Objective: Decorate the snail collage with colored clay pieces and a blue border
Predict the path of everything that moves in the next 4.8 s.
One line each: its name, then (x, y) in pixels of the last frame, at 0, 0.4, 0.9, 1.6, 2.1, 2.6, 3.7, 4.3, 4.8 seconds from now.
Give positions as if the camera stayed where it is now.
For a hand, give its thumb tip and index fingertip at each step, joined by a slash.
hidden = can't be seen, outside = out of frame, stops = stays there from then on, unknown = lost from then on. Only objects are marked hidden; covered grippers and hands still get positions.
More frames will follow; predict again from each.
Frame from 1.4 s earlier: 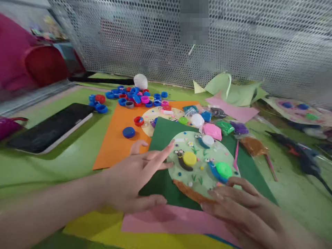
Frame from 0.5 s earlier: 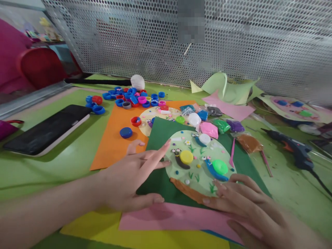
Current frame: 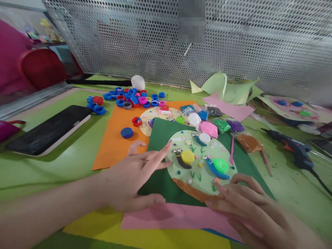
left hand: (167, 203)/(172, 145) (167, 205)/(172, 145) (162, 215)/(171, 155) (162, 216)/(172, 153) (163, 221)/(169, 154) (162, 232)/(176, 168) (160, 234)/(173, 169) (176, 207)/(212, 201) unknown
right hand: (234, 213)/(215, 205) (234, 210)/(210, 204) (193, 203)/(175, 185) (189, 206)/(181, 172) (188, 206)/(181, 172) (195, 210)/(183, 175) (226, 214)/(238, 168) (250, 147)/(239, 130) (243, 140)/(246, 128)

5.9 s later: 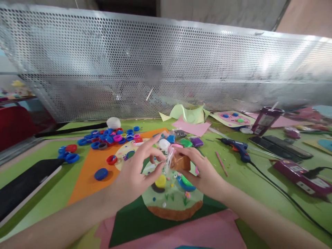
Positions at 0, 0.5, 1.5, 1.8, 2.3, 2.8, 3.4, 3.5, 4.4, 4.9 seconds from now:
brown clay in clear plastic packet: (179, 163) (177, 167) (197, 147) (193, 151) stops
small pinch of brown clay: hidden hidden (172, 165) (176, 168) (180, 171) (177, 188) hidden hidden hidden hidden
left hand: (160, 161)/(162, 136) (166, 165)/(149, 130) (171, 167)/(165, 142) (172, 161)/(167, 147) (158, 165)/(167, 153) (146, 194)/(155, 180) (139, 190)/(144, 187) (140, 189)/(144, 186) (137, 201)/(145, 203) (137, 202)/(144, 201)
right hand: (182, 168)/(173, 150) (182, 173)/(169, 156) (195, 151)/(192, 135) (183, 170)/(177, 165) (187, 172)/(180, 175) (176, 184)/(176, 191) (183, 203)/(178, 212) (183, 204)/(179, 211) (195, 226)/(174, 203) (195, 228)/(181, 211)

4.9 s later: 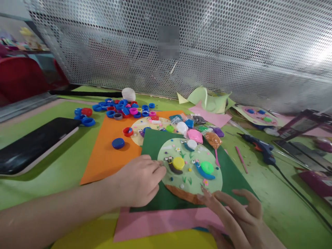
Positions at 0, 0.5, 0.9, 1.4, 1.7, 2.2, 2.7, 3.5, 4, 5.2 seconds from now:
left hand: (156, 177)/(160, 177) (156, 177)/(161, 178) (157, 176)/(161, 178) (159, 174)/(160, 178) stops
right hand: (217, 214)/(203, 196) (217, 211)/(204, 187) (220, 212)/(206, 192) (225, 218)/(205, 208) (231, 216)/(216, 194) (224, 217)/(211, 181) (236, 226)/(219, 182) (229, 232)/(211, 188) (231, 240)/(216, 186) (243, 223)/(228, 184)

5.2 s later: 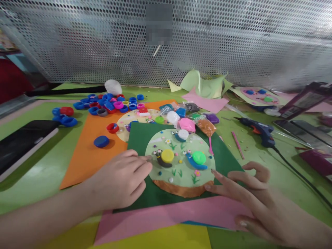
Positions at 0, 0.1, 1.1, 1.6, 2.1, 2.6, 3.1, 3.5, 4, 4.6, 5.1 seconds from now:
right hand: (233, 215)/(216, 176) (235, 215)/(220, 174) (230, 242)/(214, 182) outside/(211, 188) outside/(176, 189) outside/(191, 191) outside/(172, 182) outside/(159, 183) outside/(170, 188) (202, 246)/(189, 184) (219, 248)/(202, 190)

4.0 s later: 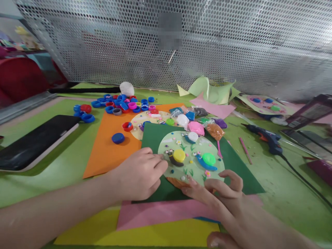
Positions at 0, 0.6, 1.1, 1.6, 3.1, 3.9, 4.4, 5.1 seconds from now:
left hand: (160, 170)/(161, 171) (160, 168)/(160, 171) (159, 169)/(162, 171) (160, 170)/(160, 173) (163, 165)/(164, 168) stops
right hand: (204, 241)/(187, 183) (218, 236)/(207, 178) (234, 240)/(219, 185) (222, 248)/(207, 189) (235, 244)/(213, 182) (241, 248)/(217, 179) outside/(211, 188) outside/(223, 183)

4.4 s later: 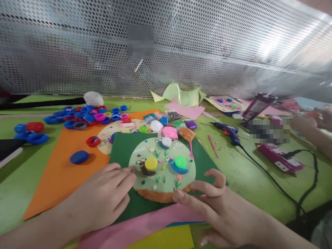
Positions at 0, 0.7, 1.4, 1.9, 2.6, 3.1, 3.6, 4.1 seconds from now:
right hand: outside/(177, 194) outside/(185, 186) (218, 235)/(201, 177) outside/(194, 188) (218, 247)/(196, 179) (211, 238)/(193, 180) (216, 243)/(198, 189) outside/(198, 190)

